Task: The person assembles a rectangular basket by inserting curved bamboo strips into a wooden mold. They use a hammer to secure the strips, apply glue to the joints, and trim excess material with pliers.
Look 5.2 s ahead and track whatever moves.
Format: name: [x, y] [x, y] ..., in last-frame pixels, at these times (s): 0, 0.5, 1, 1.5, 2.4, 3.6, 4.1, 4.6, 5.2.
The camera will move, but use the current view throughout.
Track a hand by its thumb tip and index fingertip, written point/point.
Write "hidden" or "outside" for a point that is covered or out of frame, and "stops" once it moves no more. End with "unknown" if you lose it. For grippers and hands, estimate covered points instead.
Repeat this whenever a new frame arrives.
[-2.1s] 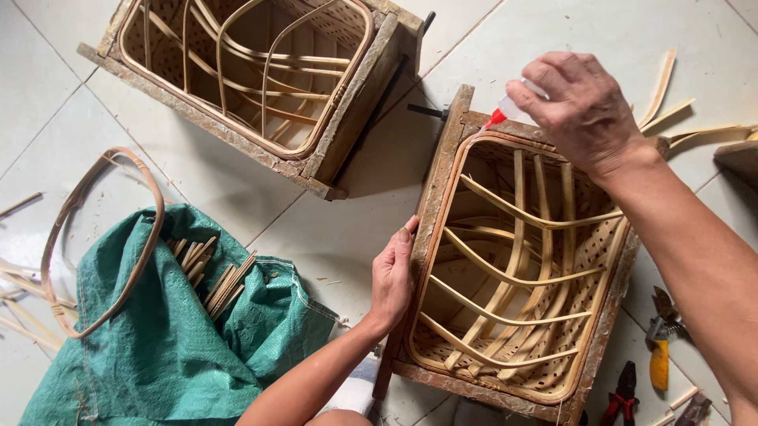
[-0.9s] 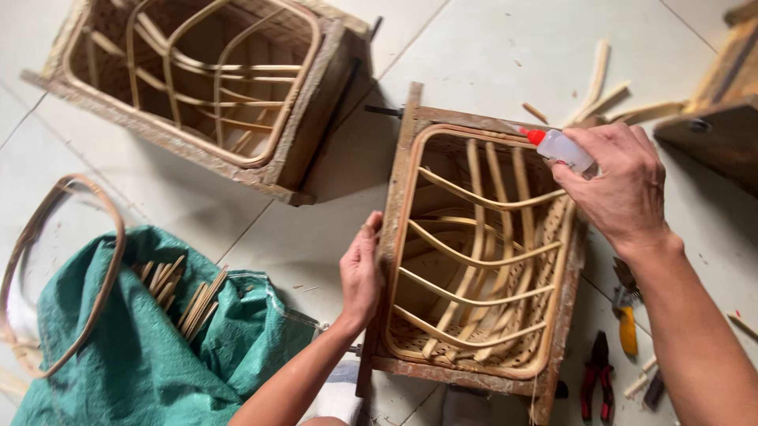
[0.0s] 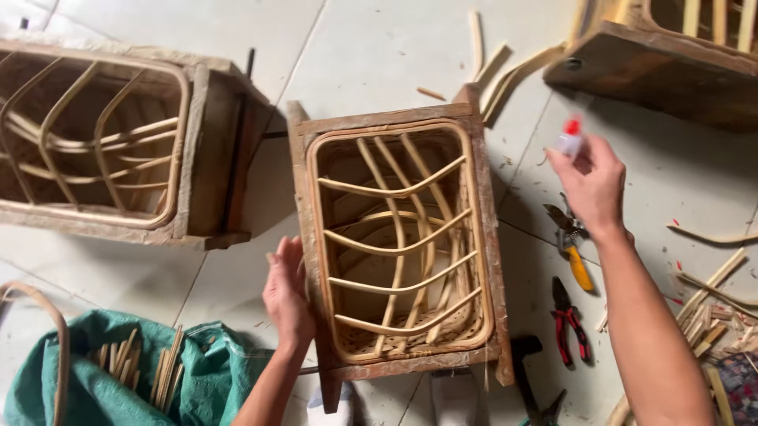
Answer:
small glue bottle with red nozzle: [570, 141] [603, 193] [531, 219] [531, 219] [602, 202] [456, 131] [512, 261] [495, 271] [501, 334]
pale weathered wooden mold with bamboo basket: [101, 140] [101, 140] [62, 156] [104, 36] [195, 50] [195, 50] hidden hidden hidden
left hand: [275, 258]/[290, 237] [146, 273]/[143, 260] [93, 206]/[61, 244] [11, 13]/[36, 7] [339, 358]/[284, 297] [329, 336]/[287, 286] [332, 332]/[291, 283] [331, 336]/[292, 286] [335, 337]/[295, 288]
right hand: [554, 155]/[569, 144] [585, 197]/[618, 186] [509, 349]/[511, 329] [524, 382]/[509, 363] [573, 197]/[589, 193] [472, 137]/[468, 116] [505, 259]/[500, 252] [494, 264]/[490, 270] [506, 331]/[500, 332]

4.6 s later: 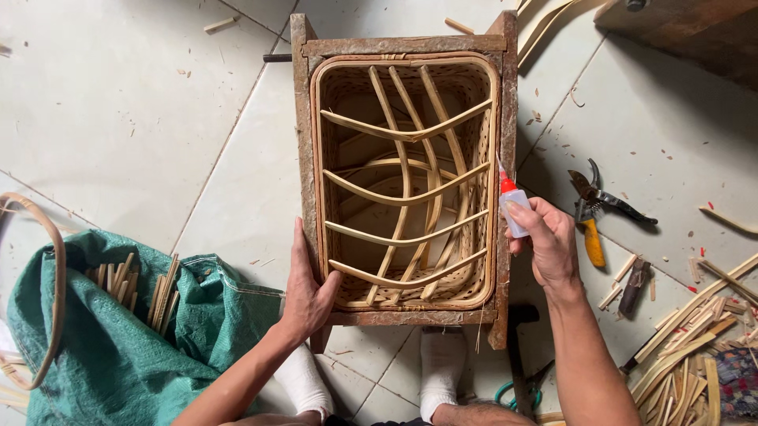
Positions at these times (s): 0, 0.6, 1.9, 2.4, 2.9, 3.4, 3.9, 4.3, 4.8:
small glue bottle with red nozzle: [514, 208] [512, 280] [519, 342] [500, 337] [467, 327] [449, 323] [566, 273] [544, 251] [544, 251]
brown wooden mold with bamboo basket: [405, 181] [405, 181] [405, 181] [405, 181] [405, 181] [405, 181] [374, 189] [389, 151] [389, 151]
red and black pliers: [566, 294] [566, 294] [566, 294] [566, 294] [566, 294] [566, 294] [566, 294] [572, 308] [579, 324]
left hand: [334, 272]/[294, 219] [337, 274]/[297, 221] [351, 325]/[339, 292] [353, 327]/[328, 295] [348, 322]/[330, 299] [350, 322]/[335, 299] [255, 262]/[241, 235] [316, 286]/[306, 279] [317, 300]/[293, 273]
right hand: [517, 208]/[511, 216] [520, 282]/[514, 284] [536, 349]/[543, 321] [528, 344]/[523, 313] [497, 337]/[490, 307] [479, 335]/[470, 303] [551, 274]/[567, 269] [546, 299]/[577, 285] [574, 329]/[582, 336]

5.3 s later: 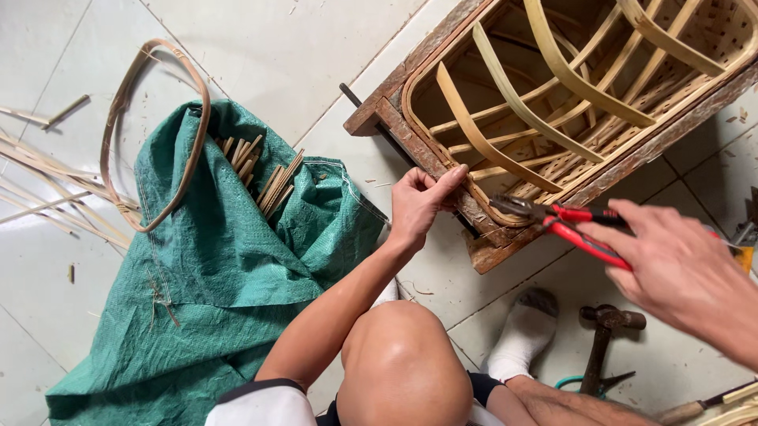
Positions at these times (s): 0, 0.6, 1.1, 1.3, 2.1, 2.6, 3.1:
red and black pliers: [557, 218] [540, 186] [532, 179] [528, 187] [483, 147] [481, 151] [523, 186]
left hand: [457, 169]/[434, 187] [466, 165]/[438, 185] [466, 163]/[438, 183] [466, 164]/[439, 184] [459, 147]/[440, 168] [455, 147]/[436, 168] [476, 185]/[444, 202]
right hand: [615, 268]/[590, 221] [618, 246]/[597, 221] [618, 240]/[607, 224] [622, 243]/[613, 225] [611, 197]/[588, 184] [617, 199]/[614, 186] [620, 259]/[595, 230]

